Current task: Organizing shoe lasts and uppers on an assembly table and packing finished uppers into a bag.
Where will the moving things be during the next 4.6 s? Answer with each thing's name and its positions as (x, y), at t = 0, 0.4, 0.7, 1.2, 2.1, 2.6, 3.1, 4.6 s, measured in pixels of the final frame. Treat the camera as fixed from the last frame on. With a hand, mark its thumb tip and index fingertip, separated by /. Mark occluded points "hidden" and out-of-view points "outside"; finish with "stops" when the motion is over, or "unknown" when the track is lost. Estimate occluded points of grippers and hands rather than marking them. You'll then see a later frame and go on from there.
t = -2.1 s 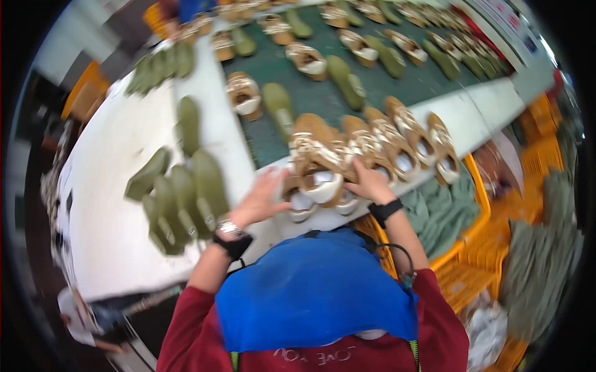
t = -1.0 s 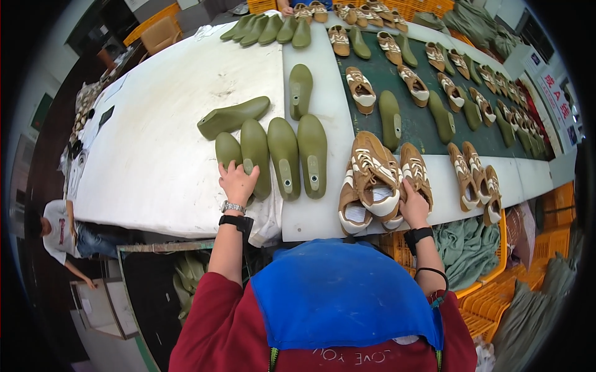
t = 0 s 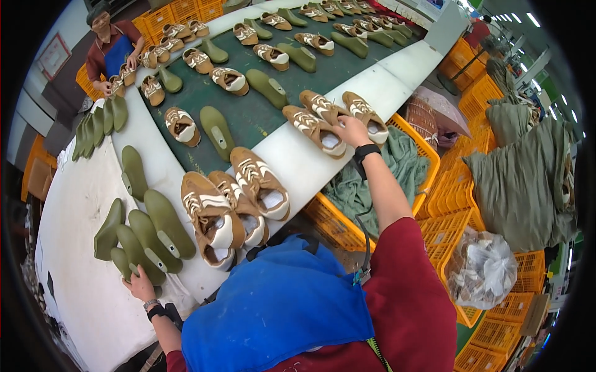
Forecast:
brown shoe upper with white stripes: (210, 209) (210, 209) (210, 209) (210, 209) (205, 210) (201, 208) (201, 203) (199, 198)
brown shoe upper with white stripes: (314, 130) (278, 161) (276, 165) stops
brown shoe upper with white stripes: (325, 110) (304, 145) stops
brown shoe upper with white stripes: (365, 117) (365, 117) (363, 112) (367, 81) (331, 125) stops
left hand: (139, 266)/(135, 271) (149, 276)/(135, 280) (163, 280)/(145, 278) (186, 276)/(168, 275) (142, 298)/(136, 305) (147, 256)/(137, 260) (149, 248)/(139, 251) (154, 231)/(146, 231)
right hand: (334, 127)/(339, 119) (300, 176)/(307, 171) (366, 137)/(366, 121) (365, 118)/(368, 104) (230, 244)/(217, 228) (215, 254)/(212, 241) (212, 250)/(216, 238) (210, 246)/(212, 235)

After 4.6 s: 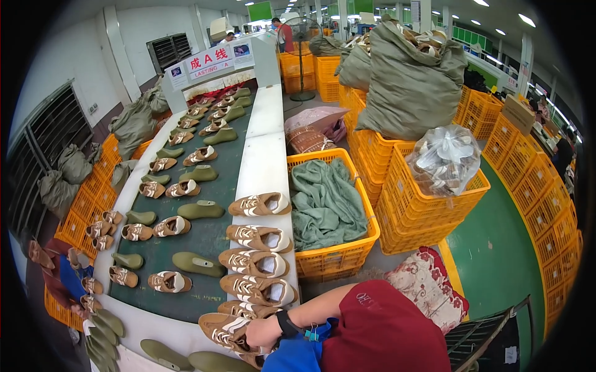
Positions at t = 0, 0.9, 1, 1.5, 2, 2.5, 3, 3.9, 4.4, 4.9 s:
brown shoe upper with white stripes: (228, 332) (243, 320) (241, 315) (242, 314) (242, 313) (242, 312) (245, 313) (246, 318) (243, 319) (241, 314)

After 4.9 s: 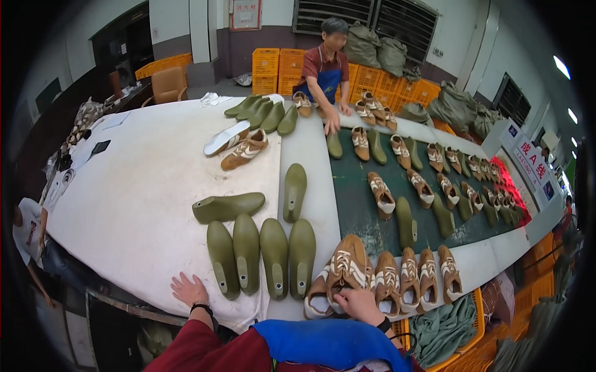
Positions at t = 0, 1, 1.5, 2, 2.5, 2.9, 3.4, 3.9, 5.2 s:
brown shoe upper with white stripes: (349, 270) (349, 270) (347, 275) (347, 275) (347, 275) (346, 267) (359, 253) (348, 245) (308, 264)
green plastic shoe last: (294, 193) (294, 193) (295, 187) (341, 193) (356, 213) (375, 220) stops
right hand: (336, 298)/(342, 298) (336, 296)/(341, 296) (285, 206)/(288, 196) (344, 212)/(341, 209) (362, 241)/(357, 233) (347, 293)/(348, 272) (364, 267)/(367, 248) (351, 262)/(352, 246) (294, 309)/(302, 293)

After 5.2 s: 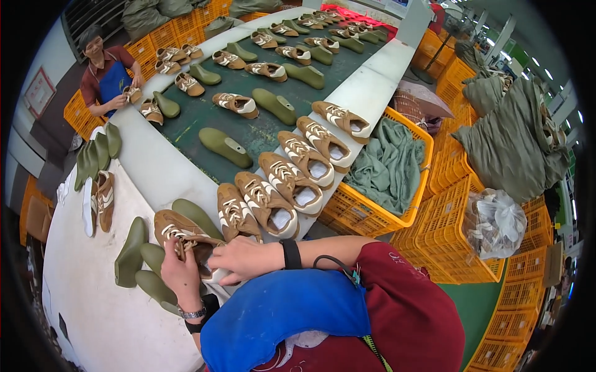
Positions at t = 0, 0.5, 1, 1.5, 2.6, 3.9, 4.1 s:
brown shoe upper with white stripes: (189, 242) (178, 231) (193, 243) (187, 241) (193, 133) stops
green plastic shoe last: (154, 259) (154, 259) (154, 259) (154, 259) (170, 270) (172, 259) (172, 259)
left hand: (183, 250)/(173, 240) (188, 256)/(172, 243) (190, 257)/(179, 241) (188, 270)/(167, 256) (185, 289)/(168, 282) (136, 273)/(120, 262) (137, 270)/(126, 269)
right hand: (226, 282)/(217, 265) (226, 263)/(222, 252) (224, 284)/(216, 275) (221, 263)/(216, 251) (198, 202)/(191, 197) (218, 260)/(206, 241) (218, 259)/(208, 242)

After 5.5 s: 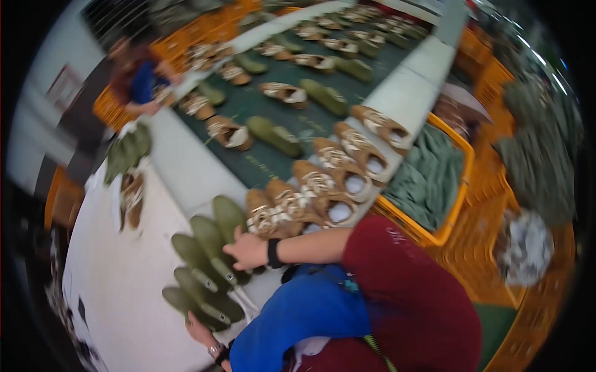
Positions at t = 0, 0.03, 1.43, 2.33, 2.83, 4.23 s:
pair of brown shoe uppers: (128, 200) (128, 200) (128, 200) (114, 197) (124, 202) (321, 297)
left hand: (190, 312)/(190, 314) (188, 311)/(189, 313) (190, 308)/(175, 306) (113, 217)/(116, 219) (131, 217)/(133, 223) (237, 315)/(240, 301)
right hand: (240, 265)/(230, 248) (239, 264)/(230, 248) (248, 263)/(242, 245) (254, 264)/(244, 249) (248, 265)/(244, 250) (335, 267)/(306, 266)

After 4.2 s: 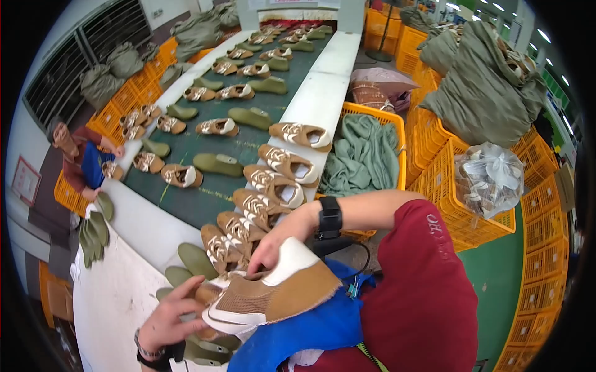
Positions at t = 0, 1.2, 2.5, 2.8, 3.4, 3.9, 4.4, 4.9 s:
brown shoe upper with white stripes: (301, 136) (328, 87) stops
pair of brown shoe uppers: (265, 293) (330, 67) stops
left hand: (207, 328)/(205, 315) (258, 179)/(250, 177) (253, 188)/(248, 189) (250, 193)/(246, 195) (253, 189)/(248, 192) (249, 195)/(245, 194) (241, 211)/(235, 209) (213, 320)/(193, 313)
right hand: (269, 265)/(249, 273) (333, 79)/(333, 81) (349, 78)/(347, 70) (348, 78)/(348, 72) (343, 69)/(343, 69) (347, 63)/(349, 59) (314, 100)/(304, 96) (280, 250)/(268, 250)

